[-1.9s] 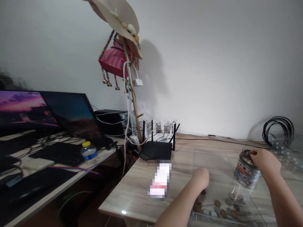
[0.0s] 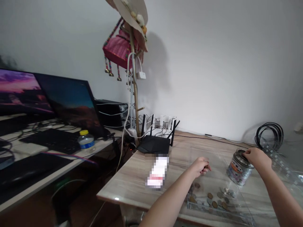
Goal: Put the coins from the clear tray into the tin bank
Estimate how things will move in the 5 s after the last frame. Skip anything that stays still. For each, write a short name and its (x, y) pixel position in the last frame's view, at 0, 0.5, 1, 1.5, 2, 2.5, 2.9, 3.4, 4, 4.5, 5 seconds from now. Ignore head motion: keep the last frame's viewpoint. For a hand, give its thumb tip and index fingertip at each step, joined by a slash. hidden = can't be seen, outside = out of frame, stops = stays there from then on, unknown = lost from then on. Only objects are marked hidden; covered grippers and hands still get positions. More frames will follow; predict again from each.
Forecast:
left hand: (209, 164)/(210, 160) (204, 153)/(212, 161) (204, 163)/(205, 159) (209, 164)/(202, 154) (205, 165)/(209, 163) (207, 167)/(207, 159) (211, 172)/(212, 163) (205, 162)/(207, 161) (203, 158)/(206, 160) (203, 161)/(205, 160) (198, 151)/(207, 158)
right hand: (243, 153)/(246, 156) (207, 164)/(208, 168) unknown

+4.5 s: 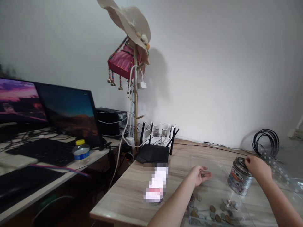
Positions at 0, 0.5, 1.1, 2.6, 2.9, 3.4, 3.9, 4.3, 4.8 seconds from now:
handful of coins: hidden hidden hidden hidden hidden (218, 212) (217, 213) (202, 196) (200, 199)
left hand: (204, 170)/(206, 169) (199, 160)/(208, 166) (199, 161)/(206, 166) (219, 191)/(221, 192) (220, 221)/(221, 214) (215, 220)/(219, 222) (214, 226)/(219, 226) (206, 185)/(207, 191) (198, 189)/(202, 190)
right hand: (246, 160)/(247, 164) (209, 175)/(206, 175) (248, 161)/(249, 165) (247, 160)/(249, 161) (240, 194)/(238, 191) (235, 226)/(231, 221) outside/(228, 223) outside/(228, 225) (206, 181)/(203, 179)

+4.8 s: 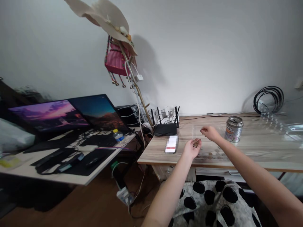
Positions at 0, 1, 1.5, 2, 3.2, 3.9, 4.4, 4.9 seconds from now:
handful of coins: (196, 144) (186, 158) (187, 159) (187, 161) (196, 172) (198, 174) (202, 174) (207, 176)
left hand: (193, 140)/(196, 139) (184, 154)/(184, 153) (186, 155)/(186, 154) (186, 156)/(186, 155) (197, 166)/(198, 164) (199, 168)/(200, 167) (201, 167)/(203, 166) (208, 166)/(207, 171)
right hand: (200, 135)/(199, 135) (198, 157)/(195, 150) (199, 157)/(194, 153) unknown

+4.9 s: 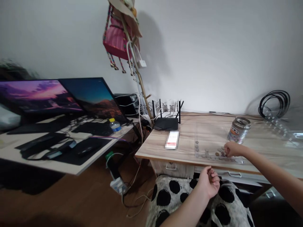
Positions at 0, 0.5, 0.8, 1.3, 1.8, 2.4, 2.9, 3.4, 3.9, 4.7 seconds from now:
handful of coins: (211, 177) (214, 179) (211, 176) (215, 173) (214, 144) (212, 135) (208, 127) (207, 130) (206, 129) hidden
left hand: (212, 166)/(211, 172) (215, 170)/(216, 171) (212, 168)/(213, 169) (215, 165)/(216, 165) (217, 140)/(217, 138) (216, 130)/(218, 129) (209, 125)/(211, 123) (206, 124)/(211, 126) (204, 122)/(211, 124) (208, 125)/(211, 125)
right hand: (230, 155)/(227, 154) (225, 157)/(218, 153) (222, 158)/(218, 157) (222, 151)/(222, 151) (243, 119)/(245, 121) (226, 125)/(225, 127) (239, 117)/(239, 119) (216, 124)/(215, 125) (234, 115)/(234, 114) (242, 119)/(243, 121)

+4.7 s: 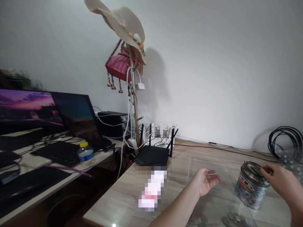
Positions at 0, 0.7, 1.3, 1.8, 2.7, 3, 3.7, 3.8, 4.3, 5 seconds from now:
handful of coins: hidden hidden hidden hidden outside outside (202, 203) (196, 200) (174, 217) (175, 226)
left hand: (209, 171)/(214, 172) (210, 171)/(214, 171) (210, 171)/(214, 171) (211, 170)/(215, 171) outside outside (199, 192)/(203, 195) (194, 191)/(198, 193) (177, 207)/(178, 208) (179, 216)/(180, 216)
right hand: (259, 168)/(260, 172) (253, 167)/(261, 175) (254, 167)/(256, 166) (252, 165)/(250, 161) outside outside (209, 194)/(208, 191) (206, 193)/(206, 191) outside/(192, 226) (192, 197)/(192, 192)

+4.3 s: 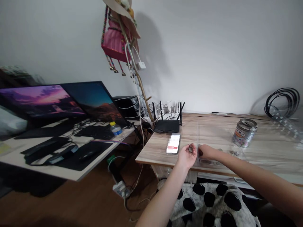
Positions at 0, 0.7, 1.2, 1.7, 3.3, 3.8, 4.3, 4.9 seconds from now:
handful of coins: (190, 149) (192, 153) (189, 154) (191, 153) (219, 147) stops
left hand: (191, 145)/(192, 145) (193, 149)/(193, 148) (191, 150)/(192, 149) (192, 150)/(192, 149) (219, 144)/(220, 143) (219, 140)/(222, 142) (219, 145)/(221, 143) (218, 140)/(220, 142)
right hand: (200, 159)/(201, 157) (199, 143)/(200, 141) (202, 152)/(200, 149) (204, 158)/(202, 156) (248, 120)/(252, 121) (224, 139)/(224, 139) (249, 121)/(250, 122) (220, 146)/(218, 146)

